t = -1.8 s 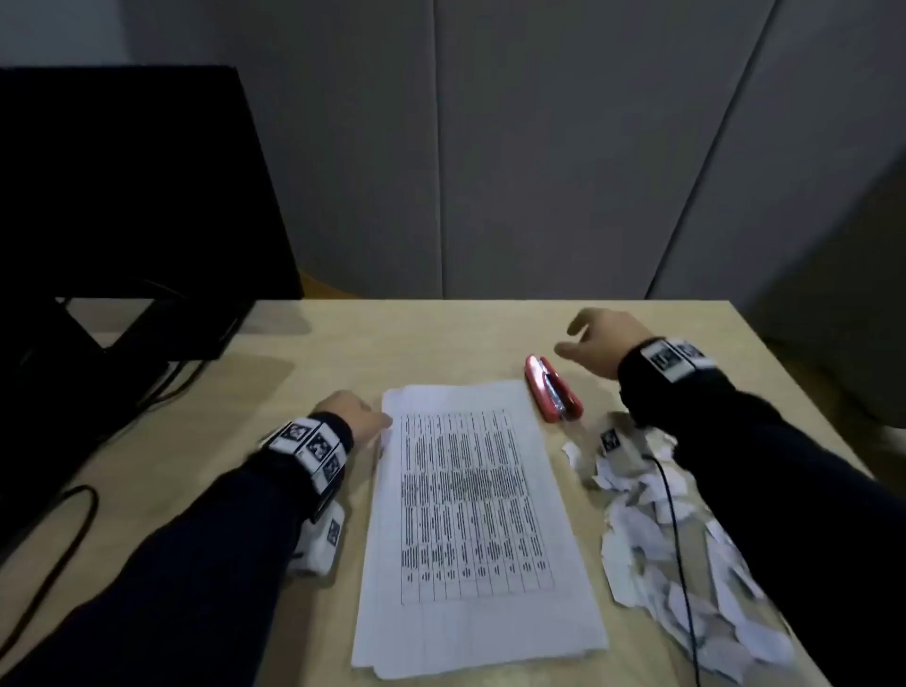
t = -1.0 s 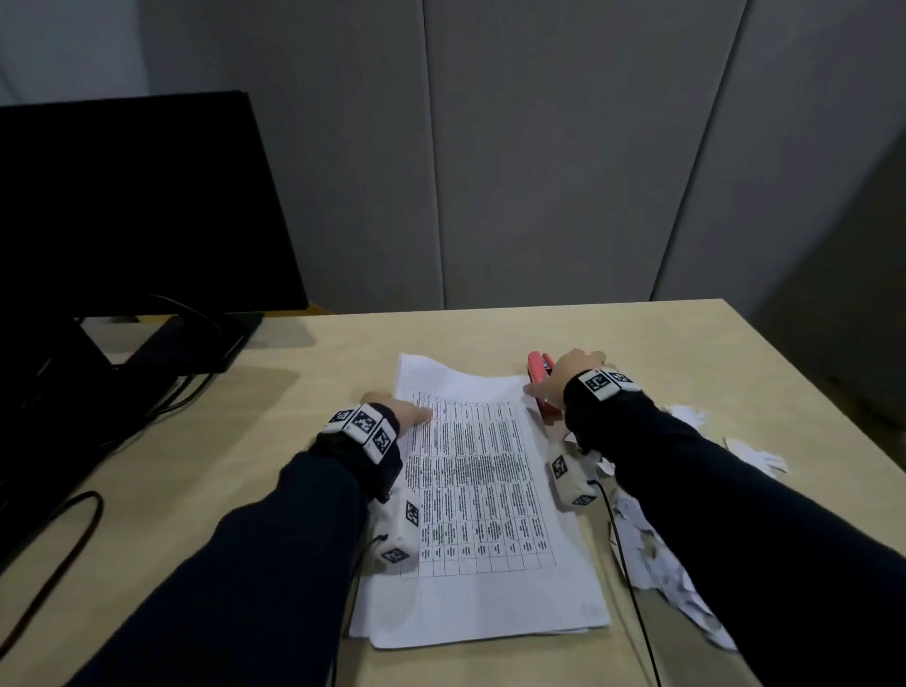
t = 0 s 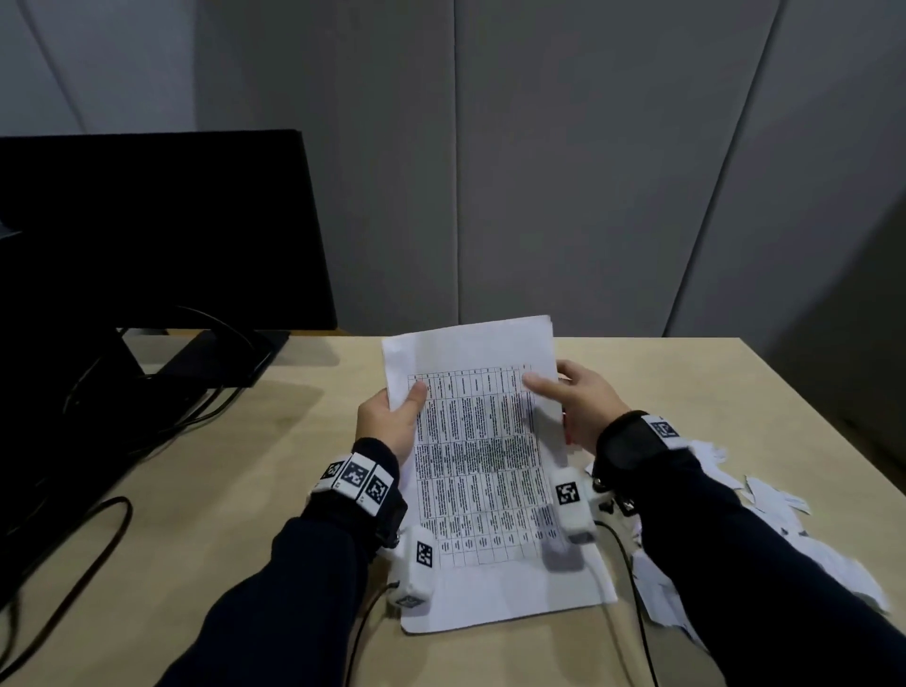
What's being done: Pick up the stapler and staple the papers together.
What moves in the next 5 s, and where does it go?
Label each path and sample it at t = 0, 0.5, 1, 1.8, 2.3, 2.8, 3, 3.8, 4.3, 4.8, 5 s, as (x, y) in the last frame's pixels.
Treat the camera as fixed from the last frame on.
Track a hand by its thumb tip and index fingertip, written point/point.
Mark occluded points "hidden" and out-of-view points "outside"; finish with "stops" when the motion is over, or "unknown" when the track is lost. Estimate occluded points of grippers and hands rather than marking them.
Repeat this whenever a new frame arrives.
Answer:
stack of printed papers: (481, 465) (461, 335) (457, 363) (470, 385) (477, 390) (476, 391) (477, 392) (450, 411) (472, 494) (484, 522) (484, 522)
red stapler: (570, 404) (570, 404) (570, 404) (719, 132) (412, 158) (418, 182) (409, 184) (561, 214) (564, 400) (576, 405) (576, 405)
left hand: (420, 379)/(417, 383) (386, 263)/(392, 265) (396, 301)/(395, 295) (409, 305)/(410, 319) (431, 298)/(422, 339) (426, 303)/(421, 348) (425, 302)/(420, 347) (395, 318)/(395, 324) (428, 420)/(396, 425) (552, 467)/(517, 440) (693, 654)/(619, 615)
right hand: (528, 377)/(531, 375) (521, 334)/(523, 315) (579, 342)/(556, 336) (707, 136)/(698, 130) (416, 207)/(409, 173) (421, 225)/(409, 195) (406, 228)/(398, 194) (531, 216)/(546, 225) (563, 418)/(569, 407) (639, 429)/(647, 449) outside

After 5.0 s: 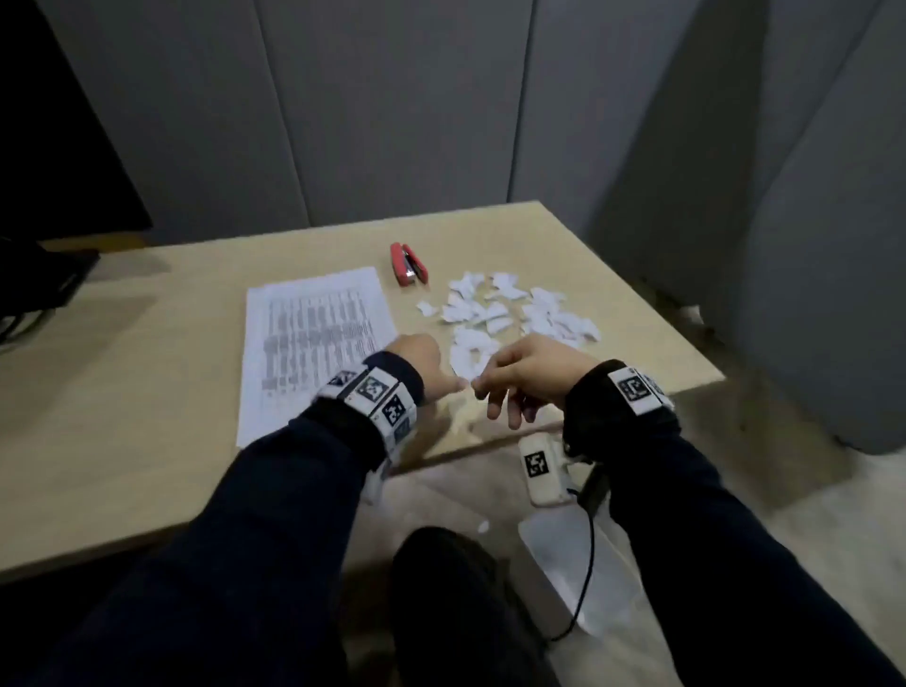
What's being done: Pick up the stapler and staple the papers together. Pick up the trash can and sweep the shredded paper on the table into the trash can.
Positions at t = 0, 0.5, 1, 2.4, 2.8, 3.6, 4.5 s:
small white trash can: (573, 569) (573, 569) (573, 541) (586, 495) (592, 498) (598, 486) (592, 483)
shredded white paper scraps: (503, 314) (503, 314) (503, 314) (519, 339) (520, 336) (512, 325) (507, 316)
left hand: (473, 379)/(433, 381) (490, 432)/(438, 425) (489, 424)/(437, 412) (528, 401)/(517, 366) (557, 429)/(539, 390) (591, 390)/(582, 372) (507, 367)/(499, 351)

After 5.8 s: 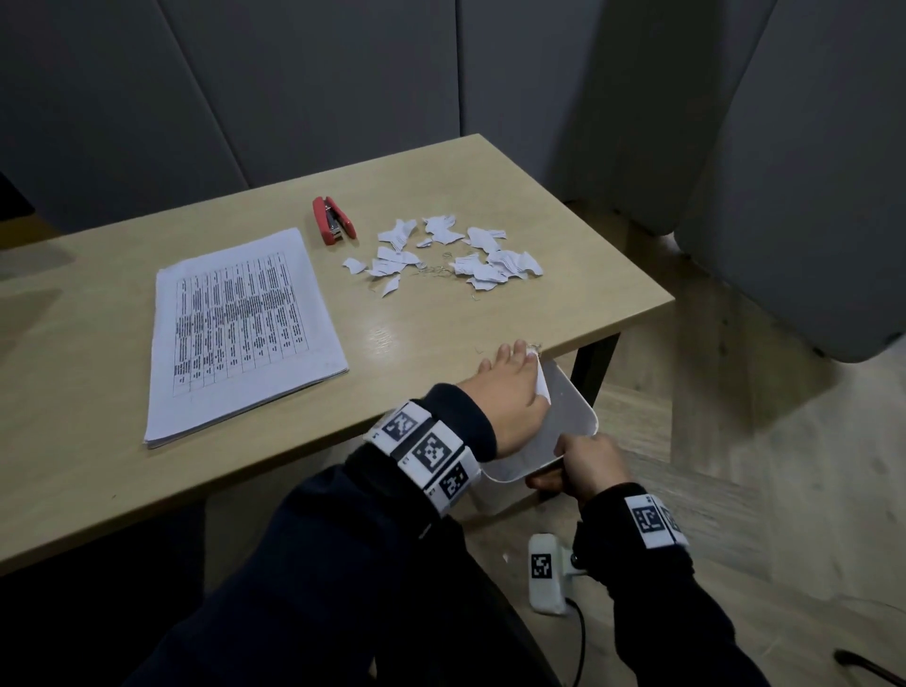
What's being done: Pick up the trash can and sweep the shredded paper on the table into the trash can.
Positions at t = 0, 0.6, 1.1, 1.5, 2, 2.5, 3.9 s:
small white trash can: (538, 429) (522, 423) (529, 421) (523, 424) (549, 429) (519, 422) (523, 427)
shredded white paper scraps: (446, 255) (447, 247) (449, 263) (443, 262) (421, 245) (425, 239) (443, 238)
left hand: (537, 395)/(531, 351) (504, 269)/(500, 250) (506, 328)/(497, 331) (486, 305)/(494, 298) (537, 393)/(540, 355) (399, 262)/(397, 253) (498, 345)/(500, 315)

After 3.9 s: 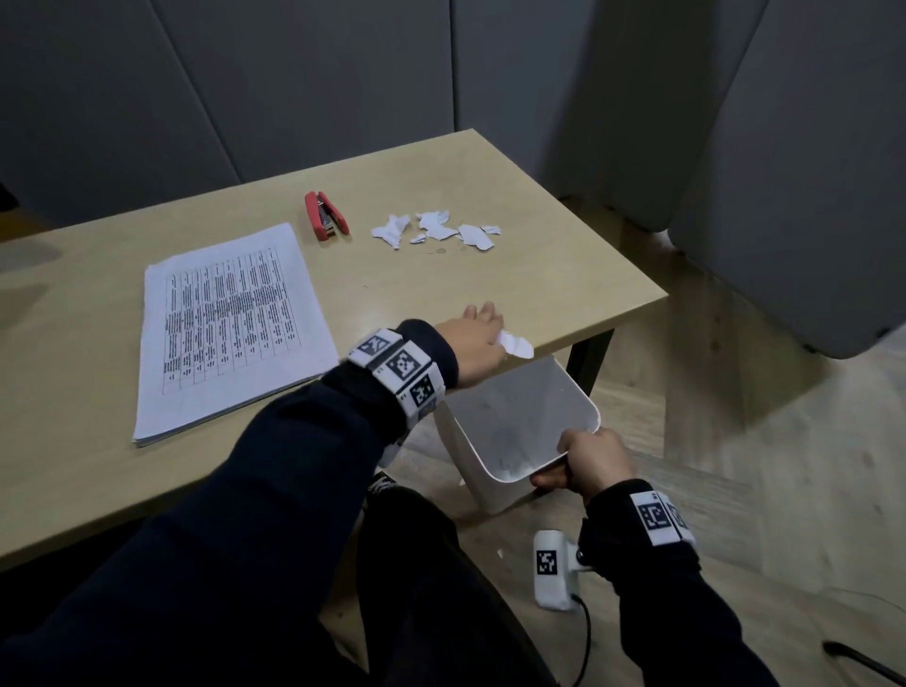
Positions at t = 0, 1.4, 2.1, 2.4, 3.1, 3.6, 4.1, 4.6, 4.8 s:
small white trash can: (517, 424) (545, 427) (534, 422) (545, 430) (524, 419) (520, 417) (532, 422) (522, 417) (525, 420)
shredded white paper scraps: (436, 234) (435, 229) (435, 229) (435, 229) (474, 230) (484, 282) (562, 343) (407, 222) (407, 222)
left hand: (492, 341)/(494, 311) (533, 406)/(520, 353) (507, 371)/(532, 339) (535, 409)/(559, 376) (461, 238)/(458, 239) (484, 264)/(486, 260) (541, 363)/(550, 326) (542, 278)/(550, 255) (455, 213)/(444, 219)

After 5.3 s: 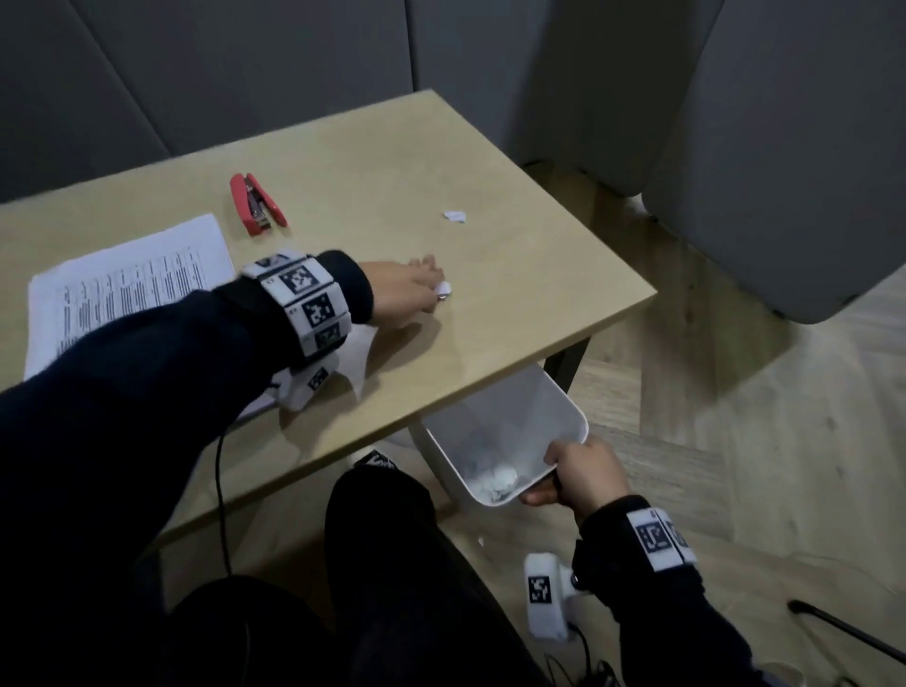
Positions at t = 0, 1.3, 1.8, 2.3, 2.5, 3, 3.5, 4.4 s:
shredded white paper scraps: (440, 290) (429, 306) (431, 308) (434, 312) (432, 309) (474, 312) (470, 300) (556, 321)
left hand: (427, 297)/(433, 289) (464, 270)/(459, 266) (413, 230)/(415, 223) (416, 294)/(409, 255) (364, 317)/(380, 320) (506, 415)/(487, 354) (436, 299)/(419, 261) (543, 328)/(555, 290)
right hand: (554, 463)/(539, 454) (557, 464)/(540, 450) (555, 464)/(542, 450) (553, 468)/(545, 458) (553, 469)/(544, 462) (551, 469)/(542, 461) (555, 469)/(544, 461) (564, 466)/(557, 463)

